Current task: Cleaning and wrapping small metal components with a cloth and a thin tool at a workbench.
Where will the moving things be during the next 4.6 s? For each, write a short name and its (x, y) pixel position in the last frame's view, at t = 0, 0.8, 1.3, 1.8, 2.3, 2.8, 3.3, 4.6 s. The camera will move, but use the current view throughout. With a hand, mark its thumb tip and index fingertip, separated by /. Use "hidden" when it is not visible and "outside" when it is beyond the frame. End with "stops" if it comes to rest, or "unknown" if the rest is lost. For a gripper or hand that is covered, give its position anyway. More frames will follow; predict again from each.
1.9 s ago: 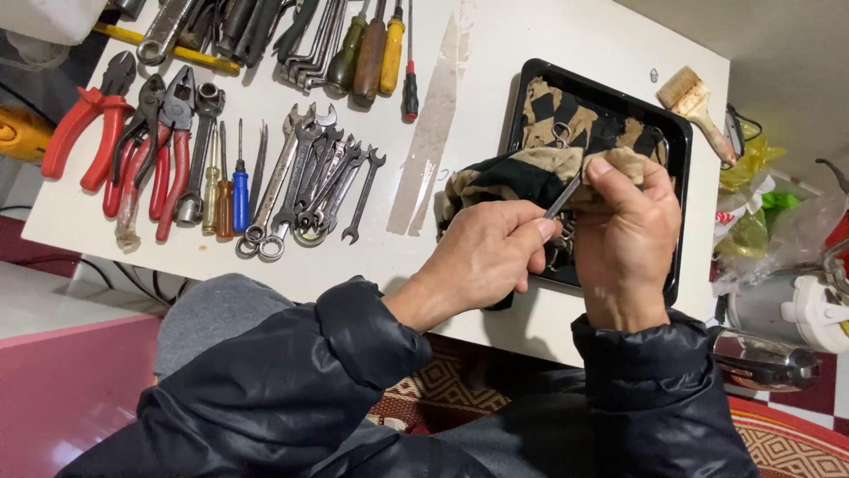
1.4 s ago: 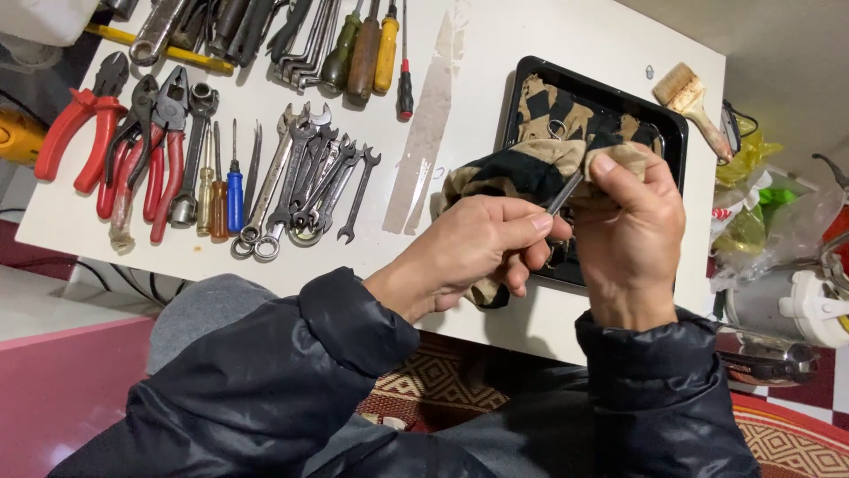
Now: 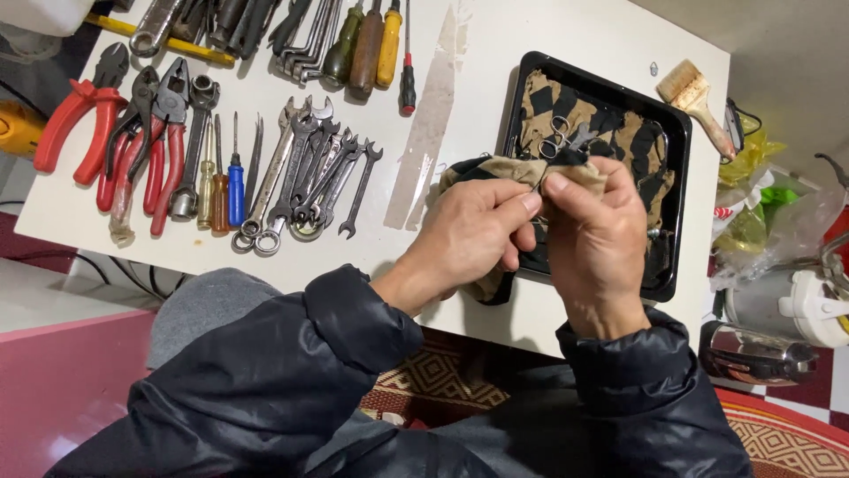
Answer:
tan and black patterned wiping cloth: (524, 174) (549, 173) (544, 174) (545, 182) (537, 188) (534, 167) (541, 162) (510, 178)
dark open-ended wrench: (541, 190) (570, 197) (571, 196) (579, 198) (572, 205) (556, 193) (560, 178) hidden
left hand: (530, 198)/(547, 206) (551, 214)/(562, 190) (546, 218)/(564, 191) (556, 222)/(570, 196) (548, 233)/(529, 265) (537, 212)/(554, 195) (525, 208)/(537, 203) (535, 209)/(539, 199)
right hand: (552, 174)/(584, 165) (619, 156)/(641, 157) (624, 153)/(640, 166) (629, 152)/(636, 166) (626, 147)/(635, 164) (627, 153)/(607, 156) (649, 158)/(646, 154) (566, 172)/(551, 198)

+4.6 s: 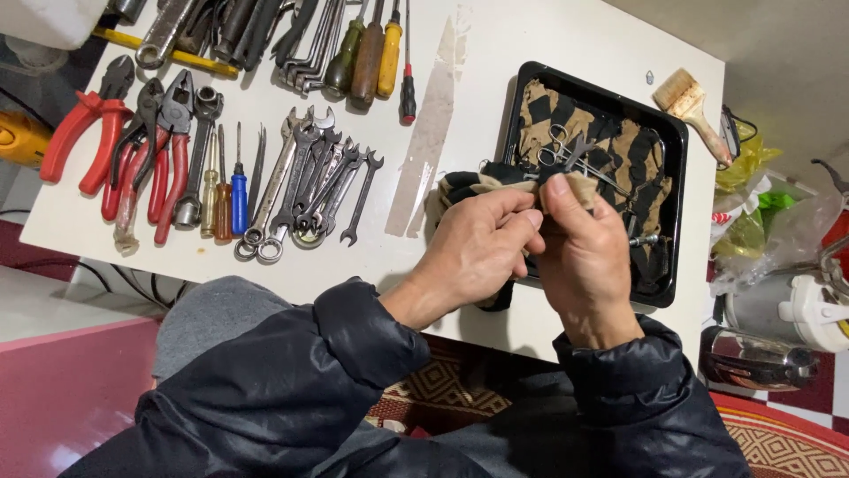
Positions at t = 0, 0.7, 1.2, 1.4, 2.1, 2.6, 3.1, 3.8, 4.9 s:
tan and black patterned wiping cloth: (511, 185) (514, 181) (542, 181) (526, 180) (565, 190) (471, 267) (551, 164) (565, 183) (546, 213)
dark open-ended wrench: hidden hidden (562, 203) (546, 202) (552, 141) (529, 117) (544, 118) hidden hidden
left hand: (536, 215)/(540, 205) (534, 208)/(545, 214) (535, 227)/(544, 220) (533, 213)/(544, 209) (515, 181)/(530, 181) (496, 163)/(511, 165) (510, 168)/(517, 158) (530, 211)/(546, 209) (538, 204)/(539, 199)
right hand: (566, 178)/(552, 204) (564, 175)/(551, 197) (609, 152)/(592, 160) (584, 169)/(561, 180) (629, 152)/(600, 150) (481, 245)/(494, 233) (573, 199)/(571, 150) (566, 171)/(574, 161) (559, 185)/(560, 193)

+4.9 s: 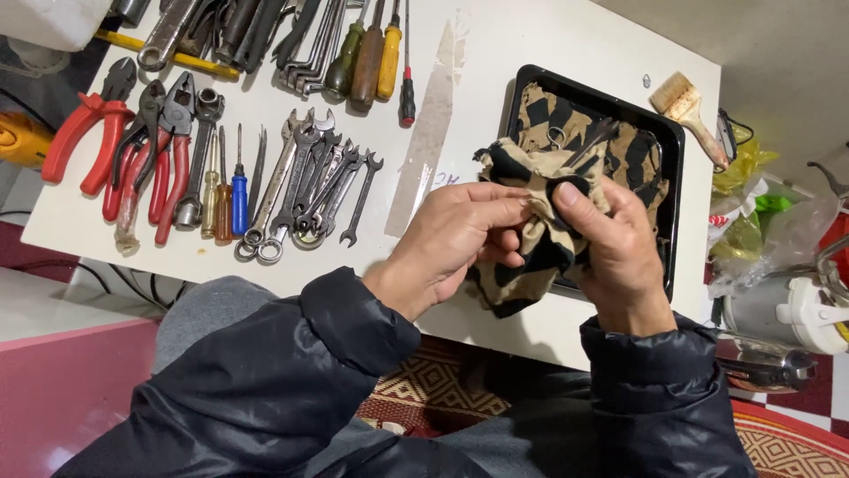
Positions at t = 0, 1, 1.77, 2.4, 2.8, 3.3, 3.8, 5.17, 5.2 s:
tan and black patterned wiping cloth: (541, 212) (551, 214) (570, 195) (583, 190) (529, 231) (625, 167) (616, 170) (579, 209) (573, 209)
dark open-ended wrench: hidden hidden hidden (539, 204) (541, 185) (544, 160) (548, 196) (529, 171) (525, 175)
left hand: (533, 204)/(535, 200) (531, 211)/(535, 202) (493, 187)/(505, 200) (512, 206)/(520, 217) (487, 175)/(493, 184) (505, 184)/(512, 197) (525, 211)/(532, 225) (533, 188)/(539, 165) (533, 189)/(542, 168)
right hand: (553, 185)/(554, 193) (560, 179)/(560, 166) (587, 206)/(583, 163) (585, 196)/(612, 161) (525, 242)/(542, 204) (651, 156)/(654, 127) (605, 179)/(628, 138) (576, 184)/(576, 160) (570, 185)/(566, 163)

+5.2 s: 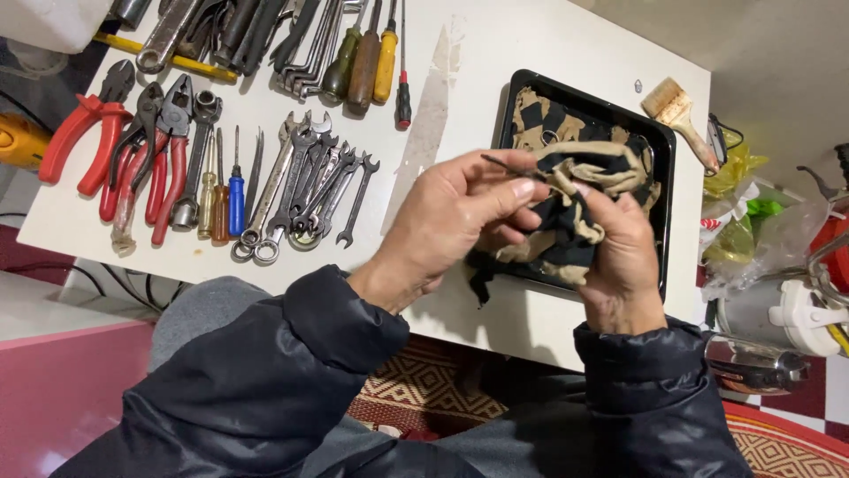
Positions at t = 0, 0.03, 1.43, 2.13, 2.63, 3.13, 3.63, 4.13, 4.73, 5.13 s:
tan and black patterned wiping cloth: (573, 210) (567, 209) (559, 192) (583, 171) (602, 179) (601, 202) (603, 192) (559, 214) (556, 207) (589, 210)
dark open-ended wrench: (524, 173) (519, 176) hidden (542, 215) (542, 201) (562, 199) (583, 197) (572, 203) (559, 209) (551, 214)
left hand: (528, 188)/(534, 166) (527, 190)/(537, 169) (525, 203)/(528, 218) (536, 220)/(526, 237) (526, 206)/(529, 230) (528, 204)/(535, 225) (537, 210)/(546, 223) (535, 205)/(535, 224) (519, 196)/(519, 217) (534, 209)/(525, 234)
right hand: (569, 185)/(569, 162) (564, 187)/(560, 165) (546, 200)/(551, 179) (599, 177)/(613, 141) (610, 175)/(616, 153) (638, 158)/(623, 145) (656, 157)/(625, 146) (563, 198)/(556, 186) (532, 207)/(539, 188) (612, 164)/(600, 144)

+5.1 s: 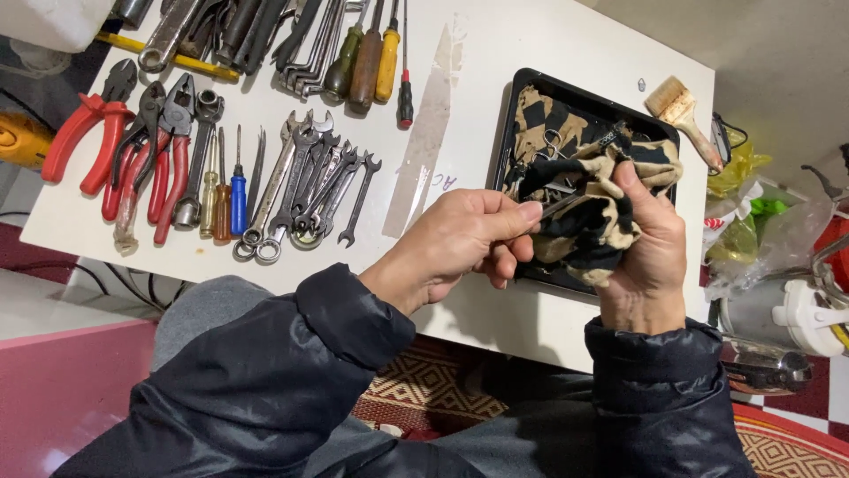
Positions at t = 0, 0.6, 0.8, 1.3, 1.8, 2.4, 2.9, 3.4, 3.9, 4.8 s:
tan and black patterned wiping cloth: (594, 206) (584, 191) (581, 200) (475, 237) (431, 220) (458, 220) (460, 263) (464, 269) (474, 280) (495, 289)
dark open-ended wrench: (557, 208) (530, 205) (516, 216) (375, 194) (355, 195) (368, 188) (361, 197) stops
small shiny silver wrench: hidden hidden hidden (580, 216) (580, 216) (580, 216) (580, 216) (580, 216) (581, 209) (517, 245)
left hand: (539, 204)/(529, 229) (516, 207)/(504, 229) (496, 218)/(482, 237) (364, 210)/(353, 231) (346, 209)/(328, 208) (390, 203)/(362, 200) (465, 252)/(443, 229) (475, 267)/(451, 249) (480, 281)/(456, 264) (503, 257)/(504, 243)
right hand: (618, 158)/(606, 139) (564, 206)/(569, 171) (566, 213)/(565, 178) (459, 243)/(461, 231) (393, 277)/(415, 219) (428, 260)/(443, 219) (616, 225)/(621, 220) (593, 236)/(602, 222) (594, 224)/(595, 217) (542, 227)/(537, 242)

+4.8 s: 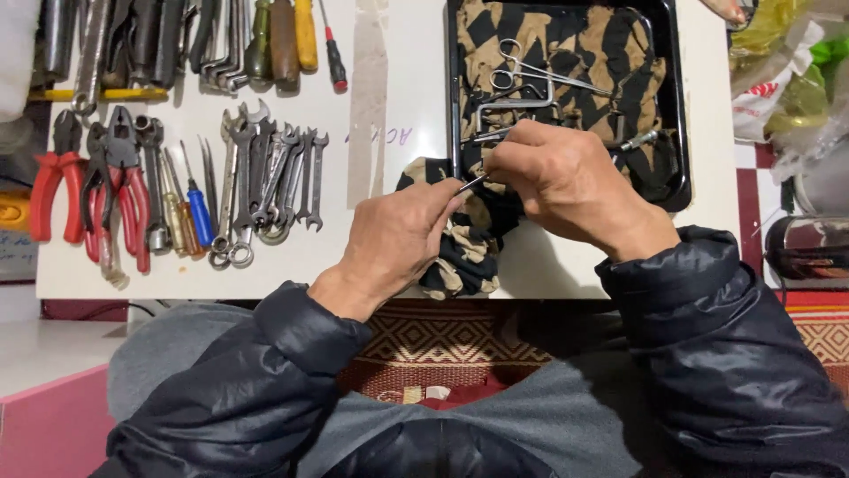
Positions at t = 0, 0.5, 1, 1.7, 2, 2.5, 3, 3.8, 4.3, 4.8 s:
tan and black patterned wiping cloth: (462, 239) (445, 251) (444, 155) (436, 169) (441, 145) (402, 144) (406, 144) (413, 143) (414, 142) (404, 144)
small shiny silver wrench: (468, 186) (420, 152) (410, 131) (425, 134) (404, 120) (429, 122) (435, 139) (444, 167) (438, 168) (425, 159)
left hand: (459, 203)/(461, 188) (405, 179)/(419, 177) (400, 168)/(418, 161) (416, 160)/(437, 154) (402, 157)/(420, 153) (418, 154)/(441, 151) (436, 177)/(454, 183) (442, 189)/(458, 177) (440, 186)/(456, 185) (435, 185)/(454, 192)
right hand: (496, 158)/(494, 177) (461, 222)/(481, 206) (503, 92)/(506, 101) (430, 159)/(429, 124) (488, 94)/(497, 61) (438, 162)/(451, 126) (449, 121)/(448, 134) (466, 115)/(451, 126) (480, 111)/(463, 132) (460, 125)/(457, 147)

